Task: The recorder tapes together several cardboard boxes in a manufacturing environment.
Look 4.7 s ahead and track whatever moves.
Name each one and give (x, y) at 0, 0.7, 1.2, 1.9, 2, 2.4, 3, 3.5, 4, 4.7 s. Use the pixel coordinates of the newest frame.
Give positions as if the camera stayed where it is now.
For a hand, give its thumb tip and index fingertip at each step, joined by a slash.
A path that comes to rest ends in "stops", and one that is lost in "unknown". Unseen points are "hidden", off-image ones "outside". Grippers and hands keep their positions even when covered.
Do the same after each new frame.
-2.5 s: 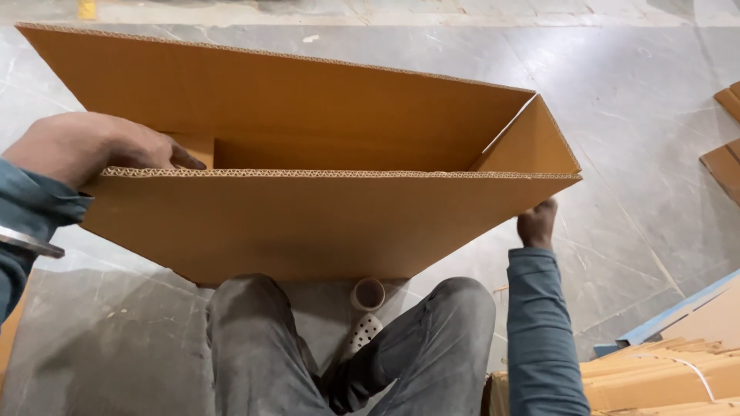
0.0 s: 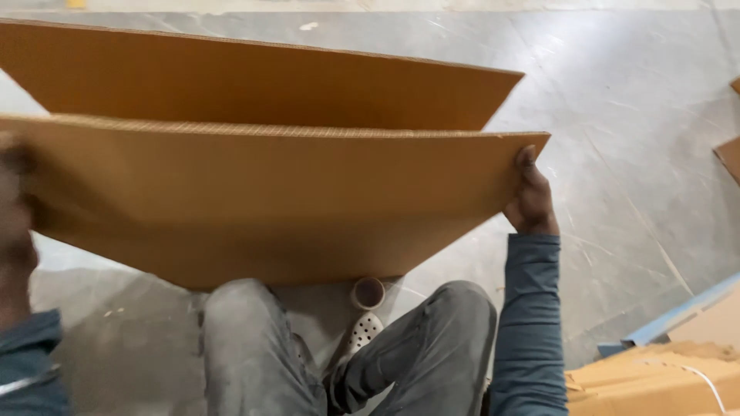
long narrow brown cardboard box: (289, 179) (303, 204) (291, 208) (276, 220) (276, 222) (266, 201) (279, 218) (272, 227) (227, 227) (258, 217)
left hand: (34, 164)/(42, 174) (150, 170)/(113, 139) (178, 127)/(139, 99) (299, 107)/(267, 93) (299, 120)/(261, 114) (257, 193)/(263, 176) (278, 257)/(279, 210) (198, 254)/(146, 217) (183, 240)/(146, 220) (170, 223)/(151, 215)
right hand: (534, 150)/(497, 141) (471, 154)/(484, 139) (464, 155)/(464, 136) (459, 164)/(464, 142) (457, 160)/(459, 142) (460, 164)/(461, 144) (510, 95)/(535, 42) (370, 178)/(370, 136) (180, 61)/(188, 38) (323, 172)/(312, 127)

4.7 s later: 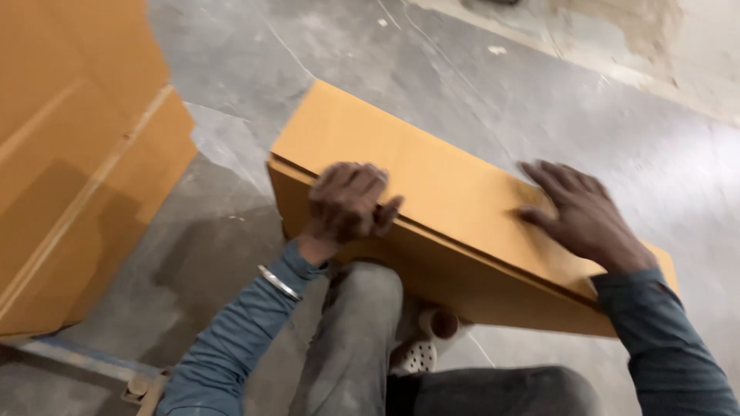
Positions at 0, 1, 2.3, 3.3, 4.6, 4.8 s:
long narrow brown cardboard box: (451, 220) (492, 216) (479, 212) (488, 205) stops
roll of clear packing tape: (439, 324) (439, 324) (439, 324) (464, 319) (649, 202) (649, 204)
left hand: (402, 192)/(383, 175) (560, 290)/(569, 235) (604, 199)/(578, 168) (607, 206)/(572, 196) (628, 141)/(597, 156) (671, 152)/(653, 158)
right hand: (520, 209)/(528, 162) (582, 196)/(575, 198) (614, 224)/(646, 212) (474, 335)/(473, 327) (659, 221)/(649, 204) (645, 223)/(652, 211)

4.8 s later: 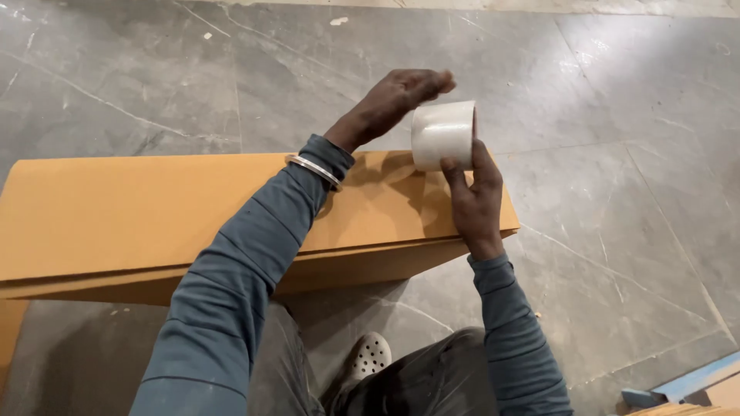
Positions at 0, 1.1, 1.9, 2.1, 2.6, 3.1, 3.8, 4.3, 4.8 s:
long narrow brown cardboard box: (254, 229) (254, 229) (254, 229) (254, 229) (254, 229) (254, 229) (254, 229) (254, 229) (243, 218)
roll of clear packing tape: (444, 136) (430, 137) (431, 145) (437, 127) (448, 122) (453, 122) (432, 145) (437, 193) (424, 180)
left hand: (437, 79)/(444, 86) (443, 108)/(456, 94) (462, 106)/(453, 109) (460, 110)/(454, 110) (461, 138)/(462, 105) (460, 116)/(459, 105) (449, 104)/(445, 104) (407, 105)/(399, 112) (406, 117)/(396, 128)
right hand: (443, 158)/(449, 142) (433, 172)/(437, 159) (441, 133)/(478, 82) (452, 127)/(469, 87) (475, 128)/(468, 124) (480, 125)/(474, 111) (425, 158)/(473, 94) (433, 224)/(480, 160) (449, 188)/(448, 164)

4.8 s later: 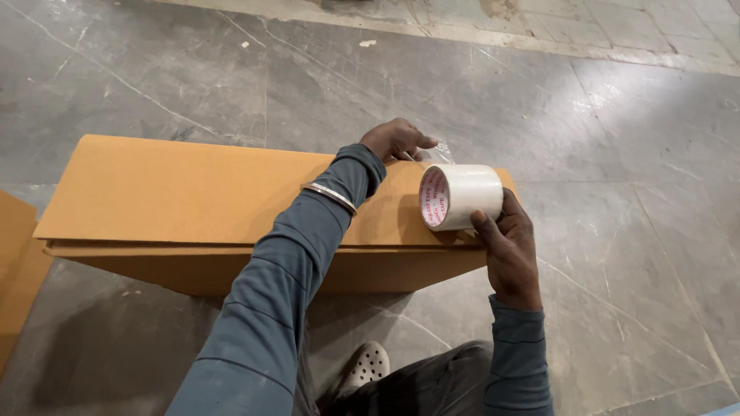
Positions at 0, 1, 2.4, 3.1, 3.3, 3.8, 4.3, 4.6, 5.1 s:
left hand: (433, 139)/(421, 148) (427, 159)/(411, 162) (423, 158)/(408, 168) (469, 146)/(446, 168) (465, 147)/(438, 167) (465, 125)/(448, 169) (463, 149)/(435, 163) (464, 145)/(428, 159) (471, 144)/(435, 165)

